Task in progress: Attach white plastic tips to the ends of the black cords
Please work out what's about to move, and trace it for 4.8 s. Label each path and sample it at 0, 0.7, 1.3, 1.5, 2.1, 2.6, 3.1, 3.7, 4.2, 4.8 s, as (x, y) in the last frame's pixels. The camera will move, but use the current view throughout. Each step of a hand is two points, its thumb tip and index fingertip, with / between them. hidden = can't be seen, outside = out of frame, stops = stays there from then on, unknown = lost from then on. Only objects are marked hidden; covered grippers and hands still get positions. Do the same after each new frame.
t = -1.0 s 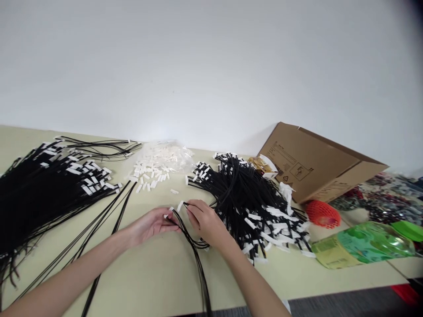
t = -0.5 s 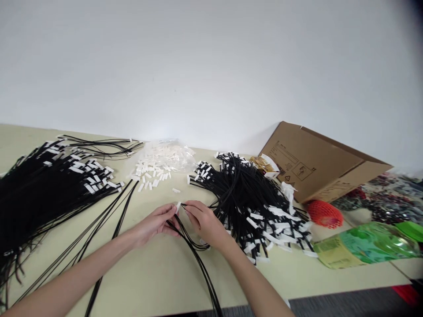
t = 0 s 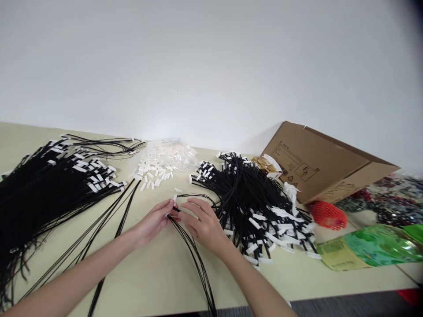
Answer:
bundle of black cords: (187, 236) (182, 224) (186, 227) (186, 228) (187, 228) (187, 228) (188, 230) (187, 237) (186, 242) (183, 249)
white plastic tip: (174, 201) (170, 197) (178, 204) (179, 205) (179, 207) (179, 207) (180, 209) (182, 210) stops
left hand: (175, 201)/(178, 206) (171, 198)/(173, 206) (177, 205)/(178, 215) (179, 208)/(179, 217) (179, 209)/(180, 218) (180, 209)/(180, 218) (181, 211)/(181, 220) stops
right hand: (186, 219)/(177, 216) (206, 200)/(197, 202) (200, 208)/(195, 208) (195, 211)/(192, 214) (196, 210)/(193, 215) (195, 209)/(194, 217) (193, 211)/(191, 217) (191, 214)/(191, 222) (192, 207)/(192, 218) (186, 213)/(185, 222)

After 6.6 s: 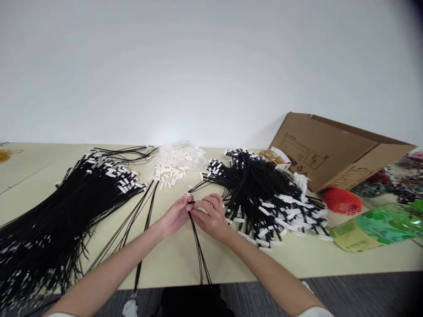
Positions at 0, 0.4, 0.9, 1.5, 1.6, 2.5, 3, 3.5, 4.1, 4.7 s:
bundle of black cords: (194, 225) (195, 225) (196, 215) (196, 219) (196, 219) (196, 220) (198, 224) (196, 224) (195, 223) (195, 216)
white plastic tip: (187, 197) (186, 196) (187, 195) (190, 197) (190, 197) (189, 197) (195, 201) (190, 197) stops
left hand: (190, 196)/(191, 201) (188, 193)/(190, 200) (190, 195)/(190, 198) (191, 195)/(193, 200) (191, 195)/(193, 199) (190, 195)/(194, 199) (195, 200)/(198, 206) (191, 196)/(194, 199) stops
right hand: (194, 213)/(188, 212) (196, 213)/(189, 212) (249, 178)/(244, 177) (205, 205)/(204, 206) (205, 205)/(204, 206) (205, 204)/(206, 208) (200, 208)/(200, 212) (198, 215)/(191, 215) (200, 212)/(193, 212) (209, 203)/(205, 204)

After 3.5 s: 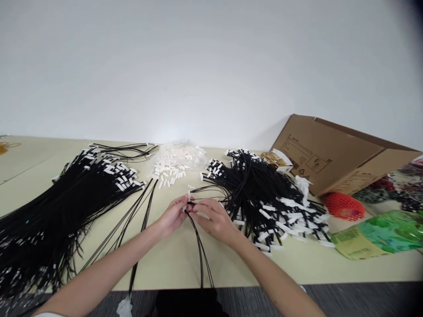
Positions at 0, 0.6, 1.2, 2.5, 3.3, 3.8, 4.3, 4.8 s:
bundle of black cords: (194, 225) (194, 224) (194, 217) (196, 217) (196, 224) (193, 220) (193, 221) (193, 213)
right hand: (197, 216)/(190, 216) (199, 213)/(192, 213) (209, 205)/(205, 205) (206, 206)/(206, 211) (201, 208)/(198, 214) (199, 214)/(190, 213) (195, 214)/(188, 214) (204, 206)/(197, 207)

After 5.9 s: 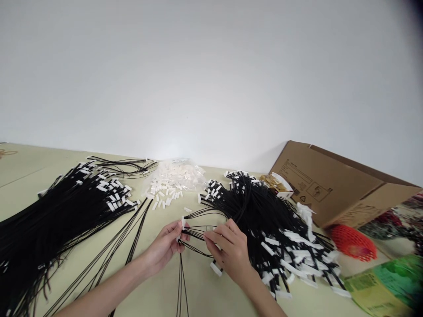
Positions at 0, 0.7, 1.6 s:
right hand: (208, 236)/(204, 237) (207, 237)/(203, 237) (191, 250)/(181, 249)

